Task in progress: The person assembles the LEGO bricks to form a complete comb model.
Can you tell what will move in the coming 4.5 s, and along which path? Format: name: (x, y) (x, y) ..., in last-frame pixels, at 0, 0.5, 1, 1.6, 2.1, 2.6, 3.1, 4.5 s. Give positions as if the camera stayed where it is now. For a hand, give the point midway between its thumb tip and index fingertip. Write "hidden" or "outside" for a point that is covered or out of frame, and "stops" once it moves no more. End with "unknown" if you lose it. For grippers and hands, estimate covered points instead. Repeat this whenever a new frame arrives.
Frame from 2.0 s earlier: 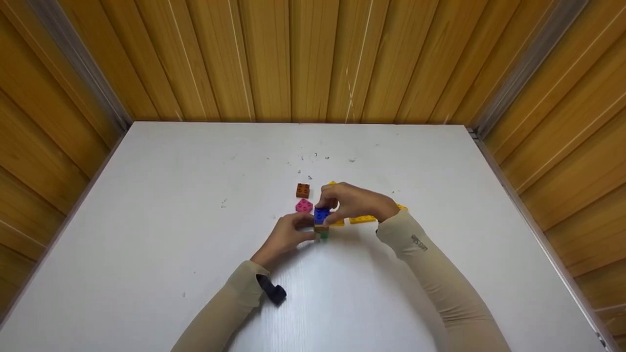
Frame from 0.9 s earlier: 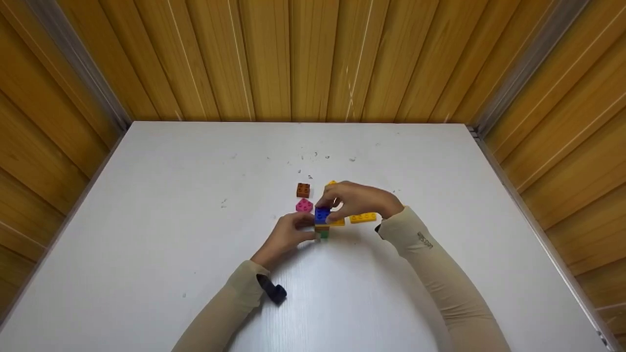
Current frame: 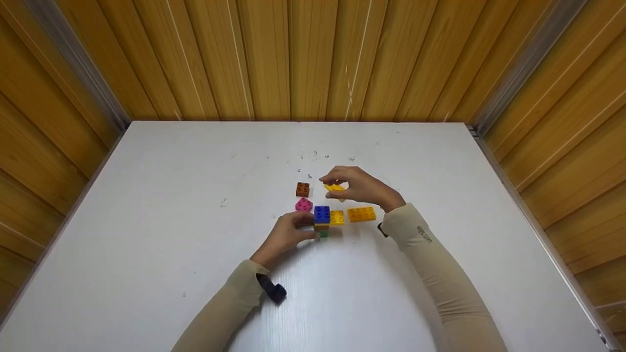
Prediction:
right hand: (328, 193) (334, 186) (339, 186) (340, 189) (339, 193) (339, 195) stops

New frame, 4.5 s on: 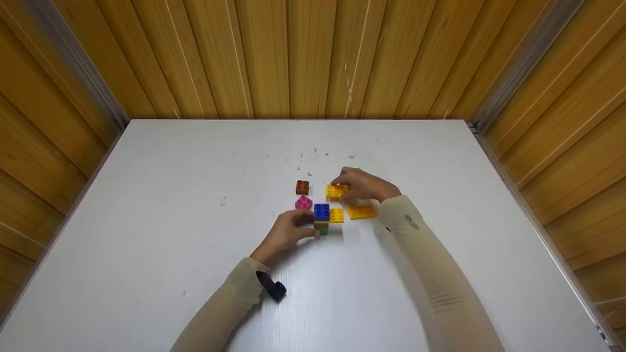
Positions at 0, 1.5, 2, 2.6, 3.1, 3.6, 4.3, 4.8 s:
yellow rectangular brick: (337, 192) (334, 192) (331, 198) (329, 207) stops
right hand: (340, 197) (337, 198) (334, 204) (333, 213) stops

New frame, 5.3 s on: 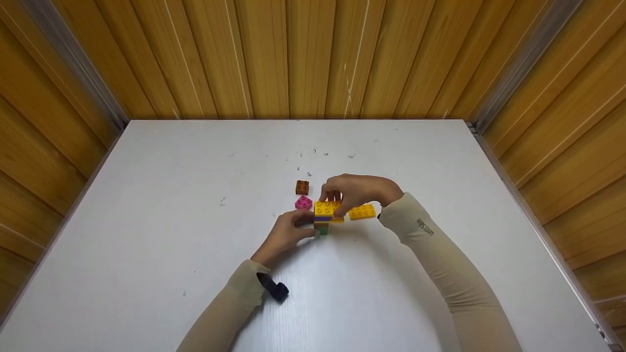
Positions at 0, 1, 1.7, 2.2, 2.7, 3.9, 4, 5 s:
brown square brick: (302, 187) (302, 187) (302, 187) (302, 187) (302, 187) (310, 188) (312, 187) (322, 182)
right hand: (334, 214) (327, 195) (323, 183) (318, 185) (311, 187) (315, 192) (317, 191) (326, 186)

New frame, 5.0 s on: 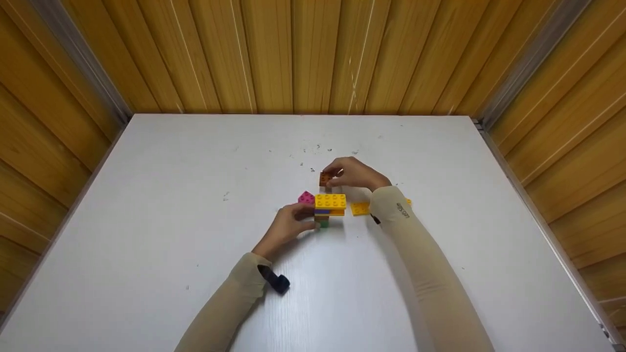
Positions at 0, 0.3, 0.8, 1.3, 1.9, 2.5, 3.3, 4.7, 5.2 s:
brown square brick: (326, 179) (326, 179) (326, 178) (327, 178) (326, 179) (323, 186) (323, 195) stops
right hand: (329, 183) (330, 182) (330, 182) (331, 182) (331, 183) (329, 190) (328, 199) stops

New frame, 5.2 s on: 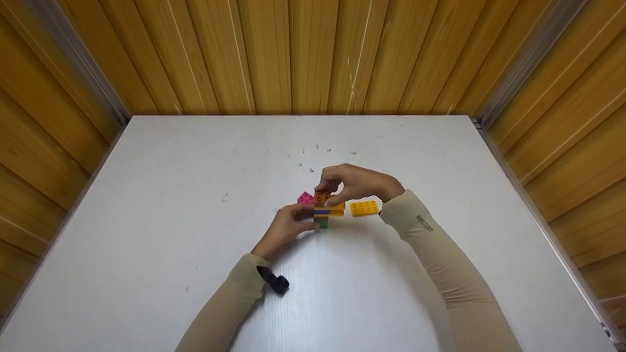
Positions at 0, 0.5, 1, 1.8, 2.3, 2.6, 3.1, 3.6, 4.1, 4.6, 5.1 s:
yellow rectangular brick: (364, 208) (364, 208) (364, 208) (364, 208) (364, 208) (364, 208) (364, 208) (363, 208) (363, 207) (362, 203) (360, 194)
right hand: (328, 203) (327, 203) (328, 203) (341, 190) (354, 195) (357, 199) (361, 208) (363, 213) (363, 213) (361, 208) (359, 199)

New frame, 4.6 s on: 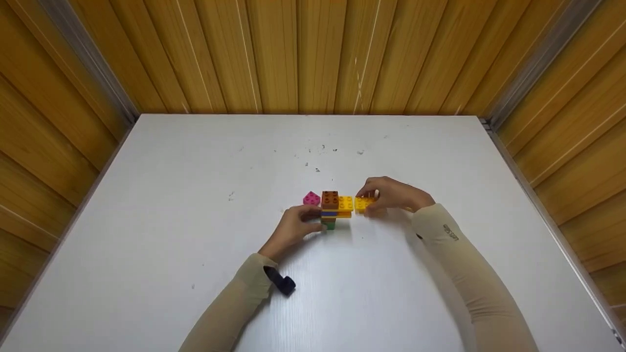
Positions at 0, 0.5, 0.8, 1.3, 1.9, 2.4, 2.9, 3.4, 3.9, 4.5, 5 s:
yellow rectangular brick: (368, 203) (366, 195) (365, 192) (366, 187) (361, 184) (354, 184) (345, 188) (340, 193) stops
right hand: (367, 209) (365, 200) (364, 197) (364, 193) (359, 189) (352, 190) (345, 195) (339, 199) stops

